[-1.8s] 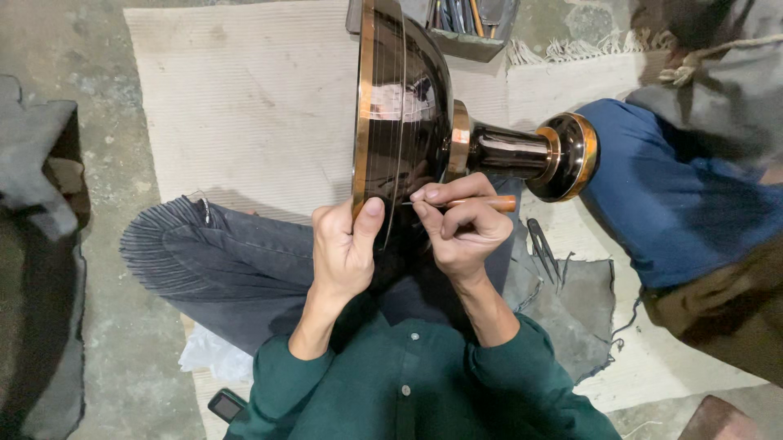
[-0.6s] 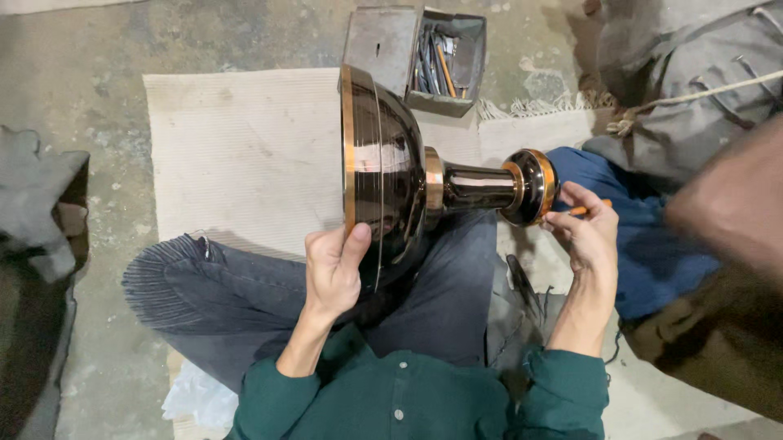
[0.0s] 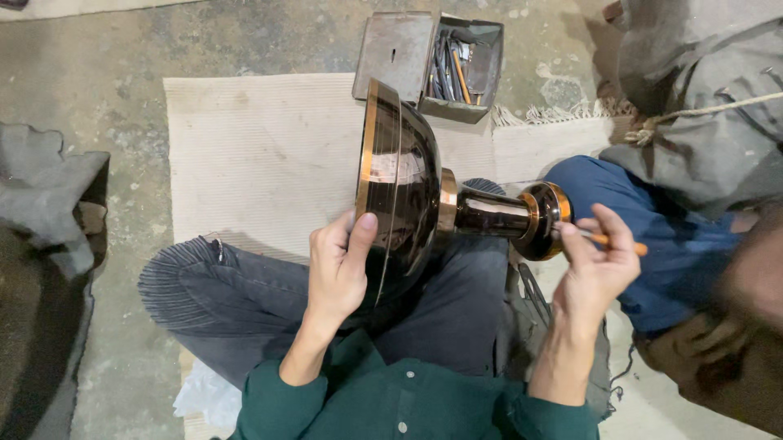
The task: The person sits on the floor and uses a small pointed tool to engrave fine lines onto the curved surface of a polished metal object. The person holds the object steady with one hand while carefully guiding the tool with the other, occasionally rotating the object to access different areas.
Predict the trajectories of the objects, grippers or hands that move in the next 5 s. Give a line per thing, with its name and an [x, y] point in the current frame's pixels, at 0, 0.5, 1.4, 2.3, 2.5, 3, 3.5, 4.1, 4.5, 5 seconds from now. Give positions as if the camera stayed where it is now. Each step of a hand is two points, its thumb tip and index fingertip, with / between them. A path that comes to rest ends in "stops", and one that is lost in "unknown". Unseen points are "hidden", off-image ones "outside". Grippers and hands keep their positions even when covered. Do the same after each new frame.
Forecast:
polished black and copper metal vase: [421, 197] [405, 189] [405, 189] [404, 184] [405, 182] [405, 178] stops
orange-handled engraving tool: [602, 240] [459, 173] [459, 177] [457, 187] [457, 191] [457, 191] [456, 197] [454, 203] [455, 210] [455, 211]
right hand: [561, 228]/[592, 206] [419, 170]/[425, 166] [419, 175]/[429, 185] [418, 186]/[426, 198] [417, 188]/[428, 202] [418, 187]/[426, 201] [416, 198]/[427, 211] [416, 200]/[425, 216] [415, 209]/[425, 224] [416, 207]/[425, 223]

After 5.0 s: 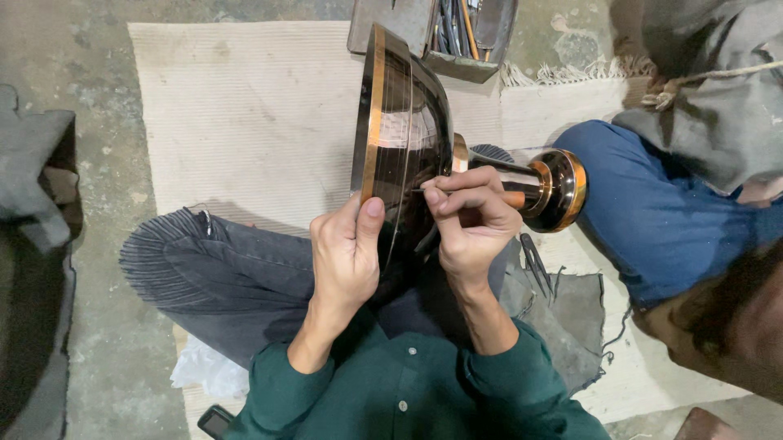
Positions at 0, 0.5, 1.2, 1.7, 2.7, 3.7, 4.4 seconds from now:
orange-handled engraving tool: [475, 196] [470, 202] [470, 208] [467, 218] [465, 228] [469, 174] [469, 163]
left hand: [374, 196]/[378, 212] [373, 196]/[378, 210] [374, 194]/[379, 210] [375, 191]/[379, 210] [376, 180]/[381, 199] [373, 221]/[376, 230] [376, 200]/[378, 221]
right hand: [430, 189]/[440, 208] [425, 197]/[438, 217] [425, 203]/[436, 223] [425, 211]/[433, 231] [421, 222]/[430, 241] [428, 171]/[439, 187] [424, 160]/[435, 176]

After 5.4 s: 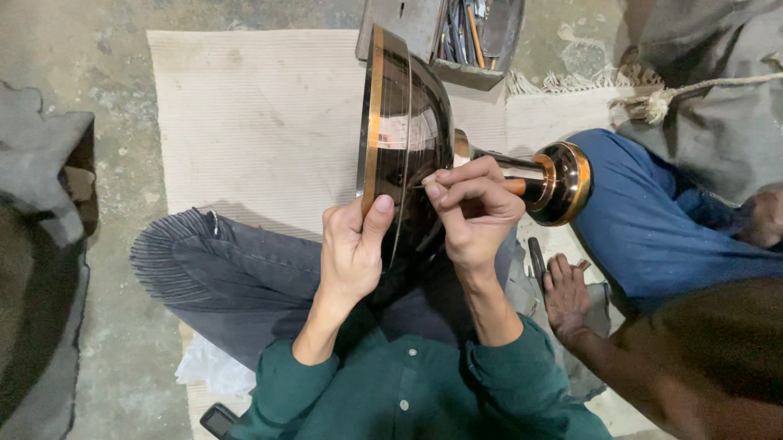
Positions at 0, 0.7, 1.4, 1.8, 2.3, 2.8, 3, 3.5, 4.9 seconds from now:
orange-handled engraving tool: [475, 187] [474, 201] [473, 202] [470, 210] [470, 217] [469, 216] [467, 209] [471, 161] [476, 175]
left hand: [387, 194]/[385, 218] [387, 189]/[384, 217] [387, 184]/[383, 210] [387, 179]/[385, 208] [389, 174]/[385, 204] [393, 214]/[392, 214] [386, 223]/[387, 228] [381, 195]/[390, 198] [384, 206]/[396, 199]
right hand: [433, 184]/[442, 200] [431, 197]/[439, 213] [430, 197]/[440, 214] [427, 206]/[437, 222] [427, 212]/[438, 229] [427, 212]/[437, 232] [428, 209]/[438, 225] [426, 164]/[438, 175] [434, 173]/[443, 189]

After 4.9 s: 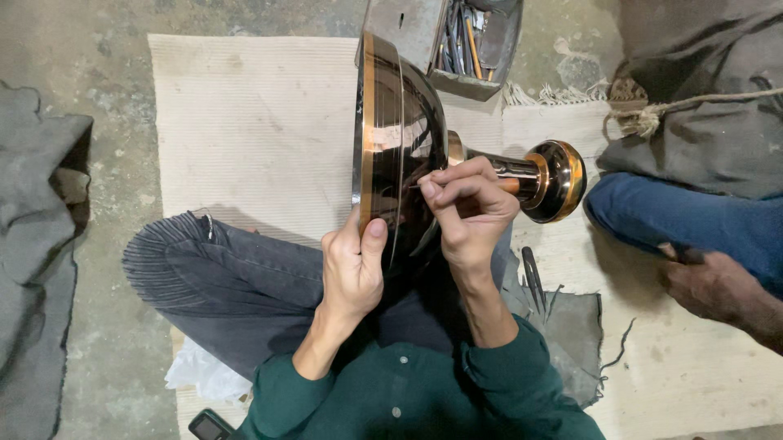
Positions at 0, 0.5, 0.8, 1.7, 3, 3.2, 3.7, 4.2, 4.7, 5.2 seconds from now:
polished black and copper metal vase: [423, 156] [427, 156] [428, 154] [428, 154] [431, 154] [431, 155] [432, 156] [430, 159] [420, 163] [435, 169]
orange-handled engraving tool: [470, 186] [469, 195] [468, 192] [466, 207] [463, 219] [463, 218] [462, 220] [513, 195] [587, 202] [582, 209]
left hand: [379, 215]/[391, 208] [380, 215]/[386, 205] [379, 217]/[383, 215] [377, 206]/[380, 205] [379, 199]/[384, 199] [378, 200]/[386, 189] [379, 199]/[387, 192] [375, 217]/[381, 211] [365, 208]/[373, 221] [376, 175]/[375, 194]
right hand: [428, 184]/[437, 199] [427, 191]/[438, 209] [428, 190]/[436, 206] [422, 205]/[431, 221] [419, 216]/[431, 235] [420, 213]/[432, 232] [419, 215]/[431, 234] [475, 199]/[487, 205] [568, 207]/[578, 174] [548, 200]/[573, 180]

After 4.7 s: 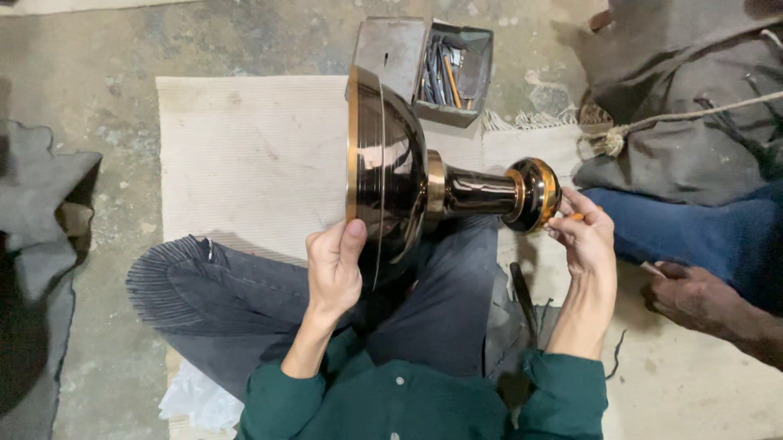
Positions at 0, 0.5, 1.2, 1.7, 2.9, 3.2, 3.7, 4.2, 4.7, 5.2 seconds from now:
polished black and copper metal vase: [412, 181] [422, 183] [408, 178] [408, 178] [411, 167] [413, 169] [414, 169] [415, 165] stops
orange-handled engraving tool: [573, 218] [562, 220] [458, 174] [458, 178] [452, 187] [455, 187] [455, 195] [453, 199] [454, 207] [453, 217]
left hand: [359, 218]/[367, 232] [368, 188]/[369, 207] [373, 205]/[369, 212] [374, 205]/[371, 215] [370, 195]/[369, 208] [371, 196]/[369, 213] [371, 192]/[371, 208] [370, 184]/[368, 204] [373, 176]/[377, 191] [373, 171]/[378, 189]
right hand: [554, 222]/[564, 191] [531, 213]/[552, 193] [418, 172]/[426, 173] [420, 175]/[428, 185] [416, 185]/[425, 198] [417, 182]/[426, 194] [417, 191]/[426, 205] [415, 197]/[425, 211] [415, 202]/[425, 218] [414, 211]/[424, 227]

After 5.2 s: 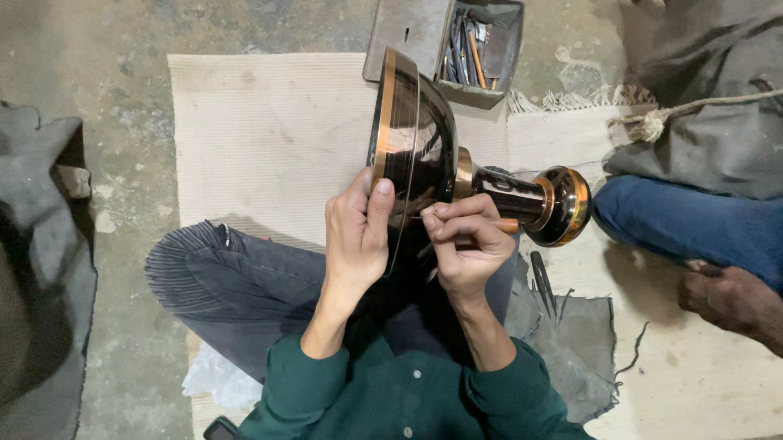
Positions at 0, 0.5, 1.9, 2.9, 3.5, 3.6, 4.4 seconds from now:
orange-handled engraving tool: [470, 221] [471, 216] [473, 183] [473, 206] [472, 217] [472, 217] [474, 202]
left hand: [386, 176]/[391, 193] [390, 246]/[386, 235] [389, 207]/[397, 198] [391, 200]/[399, 192] [391, 189]/[399, 186] [391, 187]/[399, 184] [391, 228]/[393, 232]
right hand: [428, 214]/[438, 231] [430, 213]/[440, 228] [432, 181]/[442, 196] [432, 205]/[443, 220] [431, 212]/[441, 229] [430, 214]/[440, 231] [436, 198]/[444, 213]

